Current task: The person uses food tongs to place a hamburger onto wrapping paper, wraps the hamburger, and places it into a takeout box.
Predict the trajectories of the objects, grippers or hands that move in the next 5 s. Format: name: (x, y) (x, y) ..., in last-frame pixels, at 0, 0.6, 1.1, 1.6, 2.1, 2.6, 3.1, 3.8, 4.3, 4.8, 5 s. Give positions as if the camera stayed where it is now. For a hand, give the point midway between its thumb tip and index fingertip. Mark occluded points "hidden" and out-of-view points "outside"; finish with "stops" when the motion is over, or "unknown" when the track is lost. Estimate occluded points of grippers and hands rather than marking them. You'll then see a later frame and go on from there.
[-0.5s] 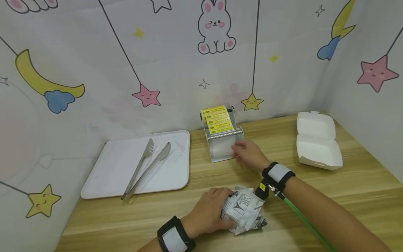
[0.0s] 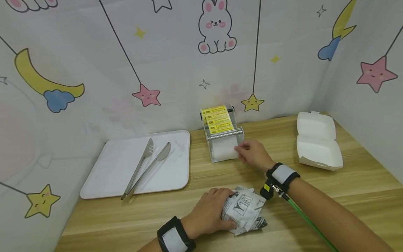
yellow sticker label: (222, 130) (222, 130) (222, 130) (222, 130) (219, 135) (220, 134) (225, 128) (237, 131) (248, 176) (248, 186) (246, 189)
white label backing strip: (225, 149) (229, 155) stops
right hand: (233, 150) (237, 158) (240, 153) (217, 139) (215, 137) (216, 136) (223, 129) (232, 136) (244, 175) (245, 186) (243, 192)

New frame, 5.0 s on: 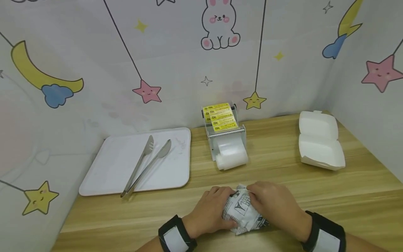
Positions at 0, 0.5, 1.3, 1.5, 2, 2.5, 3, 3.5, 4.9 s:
yellow sticker label: (249, 189) (244, 196) (249, 198) (246, 198) (249, 198) (245, 196) (248, 194) (247, 191) (247, 191)
left hand: (233, 207) (232, 206) (232, 207) (232, 207) (232, 207) (231, 205) (234, 203) (235, 197) (305, 158)
right hand: (245, 191) (237, 202) (236, 212) (240, 209) (243, 218) (244, 210) (246, 209) (250, 206) (322, 158)

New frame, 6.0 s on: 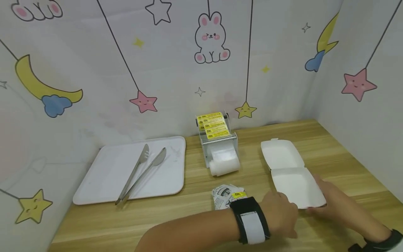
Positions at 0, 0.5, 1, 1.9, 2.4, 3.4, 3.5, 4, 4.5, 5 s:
hamburger wrapped in printed paper: (229, 198) (229, 198) (229, 198) (234, 207) (234, 208) (241, 207) (247, 206) (286, 217) (288, 227) (284, 227)
clamshell takeout box: (290, 174) (280, 200) (273, 204) (275, 199) stops
yellow sticker label: (239, 195) (239, 195) (239, 195) (235, 195) (235, 198) (243, 195) (249, 194) (286, 203) (287, 211) (283, 213)
right hand: (302, 190) (297, 218) (290, 218) (230, 203) (230, 205) (239, 205) (244, 205) (276, 215) (274, 224) (273, 224)

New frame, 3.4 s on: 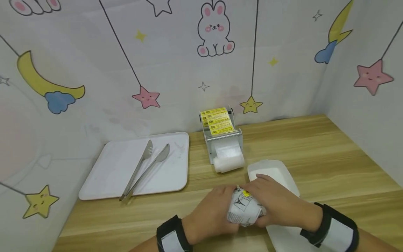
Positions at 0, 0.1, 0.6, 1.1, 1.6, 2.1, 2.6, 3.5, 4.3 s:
hamburger wrapped in printed paper: (245, 207) (251, 207) (292, 220) (294, 229) (289, 229) (288, 226) (281, 221) (281, 221) hidden
yellow sticker label: (247, 194) (253, 193) (292, 203) (293, 212) (288, 214) (290, 213) (288, 209) (288, 209) hidden
left hand: (233, 204) (240, 205) (279, 217) (281, 227) (276, 220) (271, 206) (246, 182) (242, 168) (246, 189)
right hand: (243, 204) (248, 203) (281, 215) (279, 224) (278, 224) (283, 207) (286, 182) (296, 169) (289, 192)

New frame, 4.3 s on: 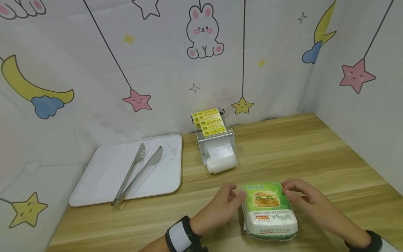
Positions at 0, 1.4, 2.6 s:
left hand: (238, 188) (249, 207) (250, 208)
right hand: (280, 190) (266, 212) (260, 212)

